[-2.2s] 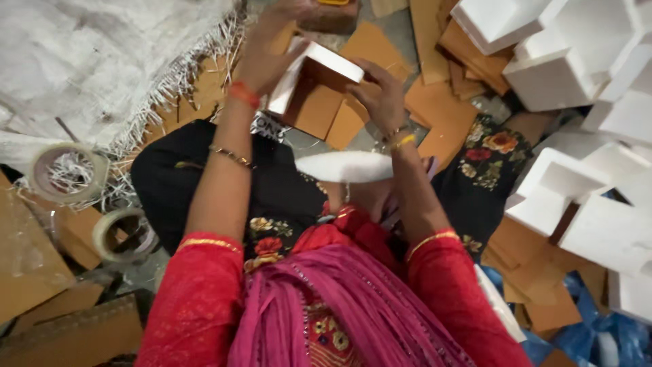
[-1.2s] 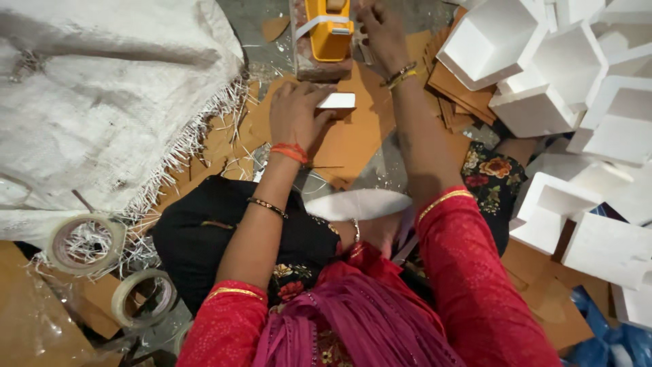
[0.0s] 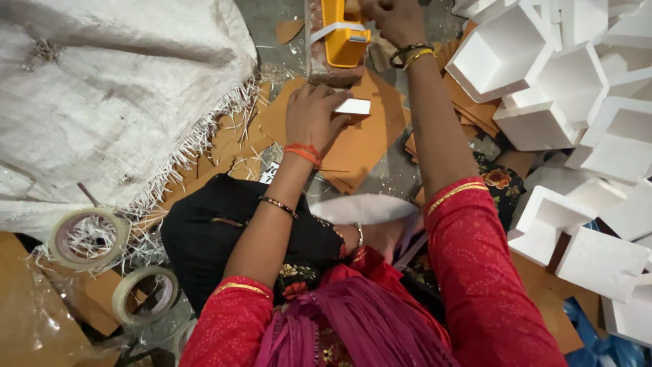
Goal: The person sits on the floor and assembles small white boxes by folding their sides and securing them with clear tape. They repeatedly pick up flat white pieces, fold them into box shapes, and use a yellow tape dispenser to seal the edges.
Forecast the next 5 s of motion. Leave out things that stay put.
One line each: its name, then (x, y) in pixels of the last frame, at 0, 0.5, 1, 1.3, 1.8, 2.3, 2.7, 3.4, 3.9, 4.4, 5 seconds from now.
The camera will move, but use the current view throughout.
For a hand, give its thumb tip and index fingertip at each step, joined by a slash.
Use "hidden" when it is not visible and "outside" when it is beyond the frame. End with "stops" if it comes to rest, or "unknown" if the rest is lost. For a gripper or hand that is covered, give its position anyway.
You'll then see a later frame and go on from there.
white foam corner with brown cardboard: (341, 114) (340, 115) (343, 116) (344, 116) (345, 114) (363, 151) (324, 120) (337, 113) (339, 113) (378, 138) (344, 131)
left hand: (347, 119)/(350, 94) (345, 119)/(347, 94) (343, 117)/(346, 93) (340, 116)/(342, 89) (337, 118)/(343, 94) (356, 146)/(369, 137) (326, 104)/(326, 89) (337, 103)/(341, 92) (342, 112)/(339, 93) (370, 155)/(382, 141) (327, 101)/(312, 85)
right hand: outside/(373, 13) (371, 8)/(375, 16) (374, 123)/(375, 133) (351, 124)/(355, 139) (349, 58)/(344, 64) (384, 132)/(376, 127) (351, 119)/(354, 102) (350, 121)/(345, 134) (348, 64)/(346, 59) (395, 120)/(387, 111) (360, 19)/(361, 26)

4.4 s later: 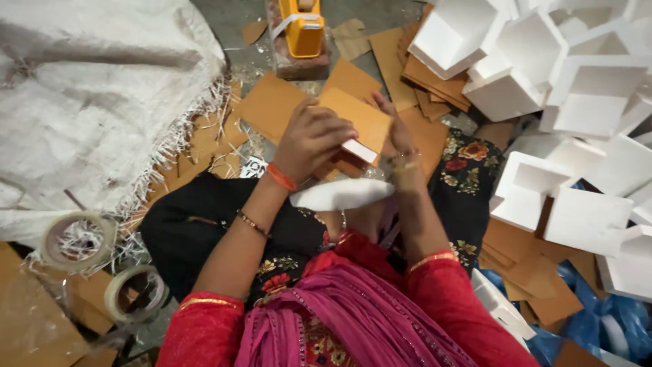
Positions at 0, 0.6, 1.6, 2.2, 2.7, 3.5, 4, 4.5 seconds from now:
white foam corner with brown cardboard: (351, 127) (321, 126) (334, 119) (393, 194) hidden hidden hidden hidden
white foam corner piece: (456, 36) (456, 36) (456, 36) (456, 36) (456, 36) (332, 119) (325, 127) (322, 128)
L-shaped brown cardboard sheet: hidden hidden hidden (327, 108) (327, 108) (327, 108) (340, 90) (347, 89)
L-shaped brown cardboard sheet: hidden hidden hidden hidden hidden (438, 69) (437, 59) (437, 51)
left hand: (341, 142)/(349, 127) (300, 98)/(286, 84) (334, 108)/(315, 81) (371, 224)/(404, 183) (301, 134)/(296, 121) (281, 129)/(269, 102) (307, 126)/(296, 86) (299, 127)/(300, 88)
right hand: (370, 111)/(363, 103) (323, 16)/(326, 24) (328, 42)/(330, 49) (393, 159)/(379, 148) (528, 29)/(545, 16) (366, 124)/(353, 93) (351, 135)/(339, 103) (400, 89)/(436, 45)

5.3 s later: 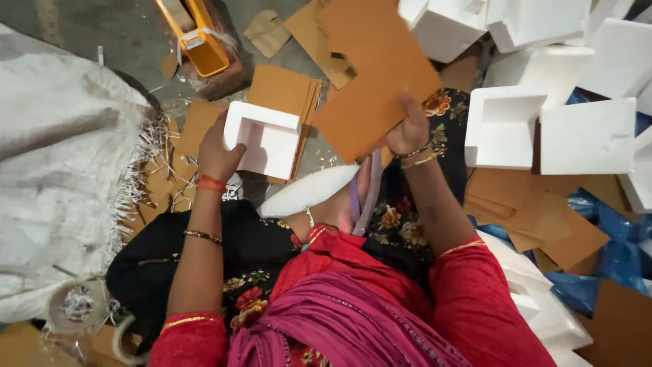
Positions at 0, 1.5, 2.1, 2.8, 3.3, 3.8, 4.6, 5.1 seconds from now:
white foam corner piece: (262, 140) (261, 136) (238, 137) (214, 125) (217, 122) (212, 118) (224, 112) (215, 125)
L-shaped brown cardboard sheet: (277, 92) (291, 95) (218, 113) hidden hidden hidden hidden hidden
L-shaped brown cardboard sheet: (375, 76) (272, 169) (228, 164) (197, 147) (201, 146) (198, 144) (209, 130) (194, 152)
left hand: (244, 144)/(229, 106) (241, 155)/(221, 126) (220, 145)/(191, 102) (202, 133)/(196, 102) (203, 133)/(197, 101) (201, 131)/(198, 100) (165, 120)/(157, 102) (216, 126)/(203, 101)
right hand: (388, 98)/(394, 75) (365, 82)/(351, 83) (269, 101)/(264, 112) (211, 28)/(229, 30) (247, 115)/(256, 121) (227, 52)/(238, 59) (272, 101)/(270, 83) (207, 19)/(214, 25)

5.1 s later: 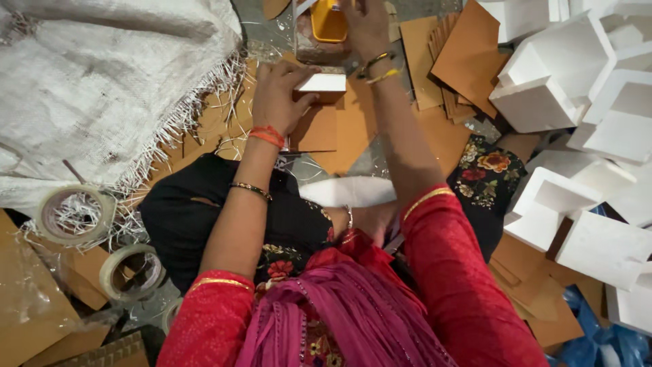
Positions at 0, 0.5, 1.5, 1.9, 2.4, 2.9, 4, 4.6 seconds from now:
white foam corner piece: (314, 96) (319, 92) (346, 105) (314, 90) (315, 92) (320, 86) (346, 114) (348, 123)
L-shaped brown cardboard sheet: hidden hidden (347, 78) hidden hidden hidden hidden (351, 126)
L-shaped brown cardboard sheet: (316, 124) (322, 123) (336, 135) (314, 124) (314, 123) (323, 117) (341, 142) hidden
left hand: (315, 98)/(317, 69) (315, 96)/(320, 66) (337, 112)/(349, 95) (315, 90)/(315, 61) (316, 95)/(320, 71) (319, 90)/(320, 63) (335, 120)/(346, 104) (341, 107)/(319, 70)
right hand: outside (332, 100)/(338, 99) (370, 123)/(369, 108) (334, 80)/(336, 65) outside (342, 99)/(340, 111) (349, 91)/(340, 86) (381, 102)/(383, 94)

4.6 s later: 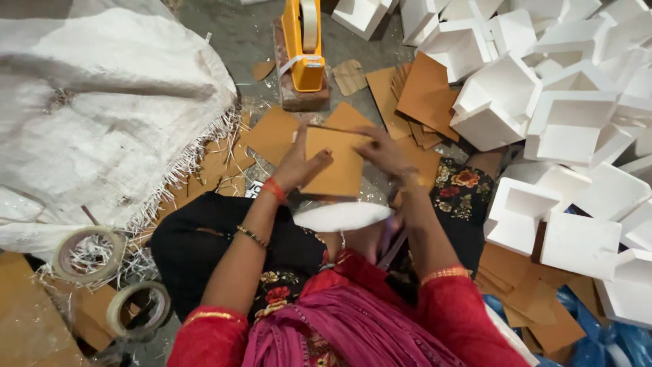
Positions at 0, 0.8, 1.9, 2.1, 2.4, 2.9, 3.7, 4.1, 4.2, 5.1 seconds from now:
white foam corner piece: (331, 161) (323, 152) (331, 129) (356, 161) (374, 209) hidden hidden hidden hidden hidden
white foam corner piece: (495, 102) (495, 102) (495, 102) (495, 102) (495, 102) (495, 102) (344, 154) (320, 163) (312, 160) (320, 156)
L-shaped brown cardboard sheet: (334, 163) (326, 153) (345, 143) (364, 171) (385, 219) hidden hidden hidden hidden hidden
L-shaped brown cardboard sheet: hidden hidden hidden (304, 145) (304, 145) (304, 145) (304, 145) (285, 139) (295, 139) (341, 125)
L-shaped brown cardboard sheet: hidden hidden hidden hidden hidden (412, 102) (412, 102) (412, 102) (412, 102) (420, 79)
left hand: (323, 145)/(302, 119) (306, 132)/(298, 119) (341, 149)/(332, 120) (354, 188)/(364, 152) (355, 241)/(381, 199) (303, 178)/(304, 164) (275, 157)/(251, 122) (276, 136)/(265, 120) (295, 135)/(292, 129) (314, 143)/(310, 113)
right hand: (359, 142)/(359, 135) (328, 81)/(330, 83) (357, 90)/(346, 90) (374, 146)/(373, 126) (371, 182)/(371, 165) (484, 132)/(485, 124) (368, 150)/(385, 135) (337, 162)/(345, 142) (328, 158)/(336, 138) (393, 111)/(414, 85)

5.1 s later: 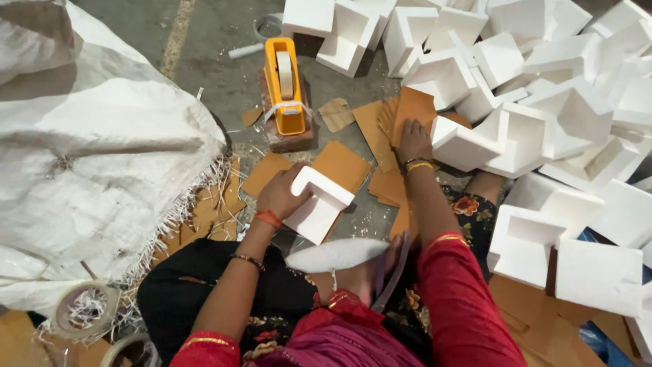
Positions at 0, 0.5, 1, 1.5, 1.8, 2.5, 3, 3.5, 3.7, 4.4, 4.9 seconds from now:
white foam corner piece: (318, 204) (316, 205) (315, 166) (318, 190) (297, 208) (303, 198) (290, 175) (286, 173) (287, 171) (336, 215) (286, 183)
L-shaped brown cardboard sheet: (338, 168) (331, 164) (340, 151) (336, 170) (324, 170) hidden hidden hidden hidden (339, 195) hidden
L-shaped brown cardboard sheet: (414, 112) (417, 144) (328, 194) (317, 213) (305, 239) (309, 220) (294, 201) (292, 198) (293, 195) (294, 200) (294, 204)
left hand: (311, 191)/(304, 162) (311, 194)/(300, 165) (303, 176)/(298, 162) (307, 197)/(299, 167) (281, 209)/(266, 185) (285, 200)/(279, 171) (270, 183)/(272, 157) (272, 183)/(274, 155) (269, 181)/(272, 153) (322, 223)/(332, 212) (266, 176)/(257, 161)
right hand: (392, 146)/(408, 118) (428, 177)/(430, 161) (336, 229)/(313, 210) (307, 249)/(305, 222) (368, 180)/(360, 183) (333, 177)/(324, 179) (297, 105)/(306, 112) (304, 177)/(320, 172) (291, 138)/(292, 135) (356, 189)/(345, 186) (305, 176)/(304, 160)

